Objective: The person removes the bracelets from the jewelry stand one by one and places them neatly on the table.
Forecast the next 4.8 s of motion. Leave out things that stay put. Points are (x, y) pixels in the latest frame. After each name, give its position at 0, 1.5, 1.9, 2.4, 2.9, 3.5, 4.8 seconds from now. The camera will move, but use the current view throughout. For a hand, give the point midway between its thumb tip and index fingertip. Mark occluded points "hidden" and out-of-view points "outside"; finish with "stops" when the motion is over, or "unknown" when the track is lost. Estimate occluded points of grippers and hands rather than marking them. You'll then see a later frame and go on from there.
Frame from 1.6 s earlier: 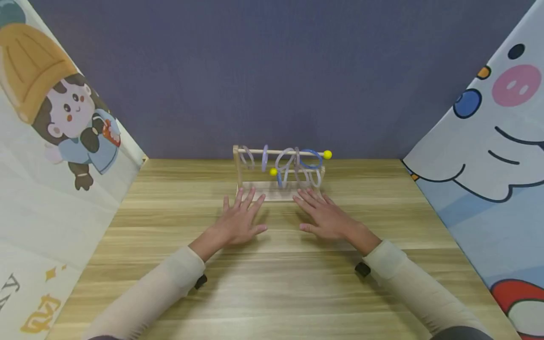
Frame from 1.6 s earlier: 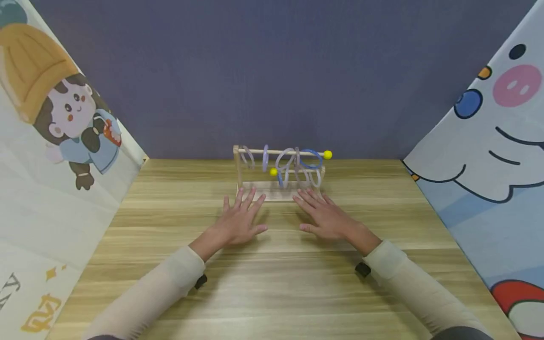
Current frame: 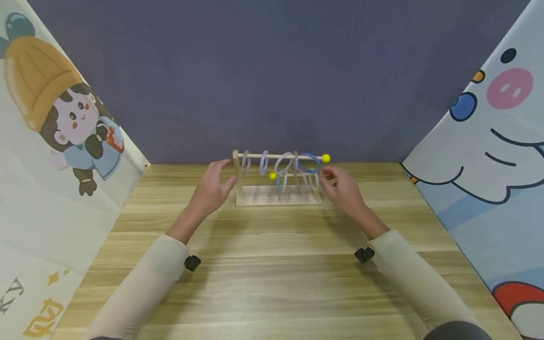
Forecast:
blue bracelet: (309, 163) (309, 162) (310, 162) (310, 162) (315, 160) (327, 158) (310, 176)
left hand: (234, 169) (238, 153) stops
right hand: (324, 175) (319, 168) (317, 170) (314, 169) (318, 167) (330, 165) (311, 188)

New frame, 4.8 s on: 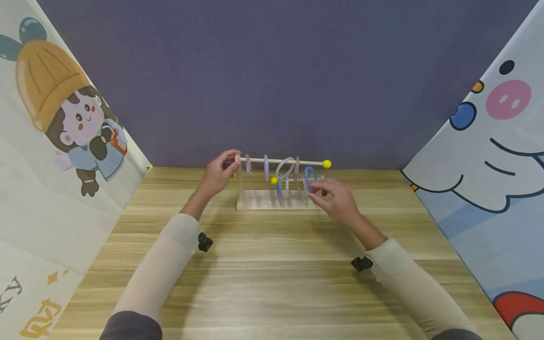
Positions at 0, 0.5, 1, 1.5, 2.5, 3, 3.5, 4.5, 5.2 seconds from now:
blue bracelet: (311, 180) (286, 202) (270, 224) (267, 227) stops
right hand: (312, 192) (290, 216) (274, 239) (269, 240) (270, 245) (271, 245) (270, 229) (297, 177) (299, 172)

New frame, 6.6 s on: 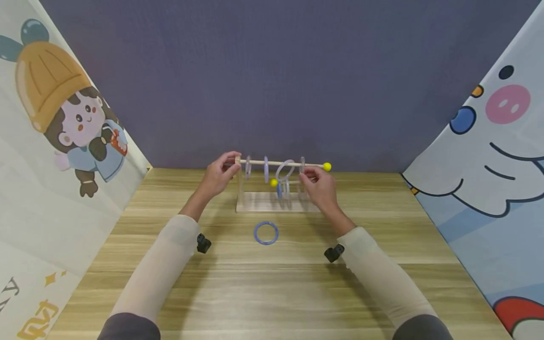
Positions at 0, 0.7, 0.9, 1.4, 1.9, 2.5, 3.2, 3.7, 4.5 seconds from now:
translucent gray-brown bracelet: (303, 167) (311, 166) (314, 166) (322, 166) (328, 166) (335, 168) (333, 173) (314, 198) (294, 227)
right hand: (304, 173) (313, 172) (316, 172) (324, 172) (330, 172) (337, 174) (332, 182) (313, 207) (297, 239)

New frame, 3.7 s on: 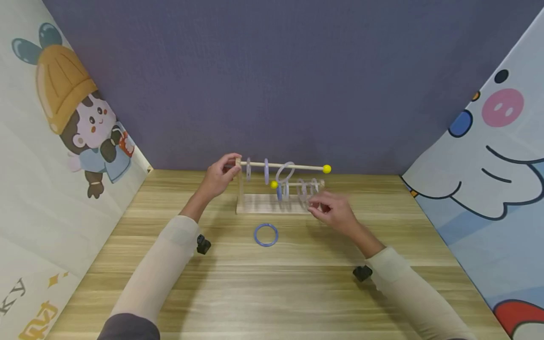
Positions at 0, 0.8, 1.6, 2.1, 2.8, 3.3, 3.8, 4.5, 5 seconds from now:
translucent gray-brown bracelet: (313, 199) (294, 227) (294, 231) stops
right hand: (312, 208) (297, 239) (296, 244) (297, 245) (298, 248) (299, 248) (299, 246) (295, 212) unknown

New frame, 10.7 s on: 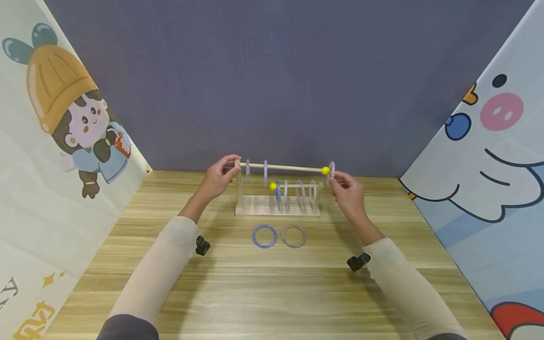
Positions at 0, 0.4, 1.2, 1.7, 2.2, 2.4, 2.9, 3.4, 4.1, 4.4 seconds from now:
pale pinkish-white bracelet: (332, 173) (335, 178) (329, 201) (324, 220) (322, 231) stops
right hand: (333, 177) (336, 184) (330, 212) (325, 231) (324, 244) (323, 246) (324, 249) (325, 250) (323, 244) (320, 231)

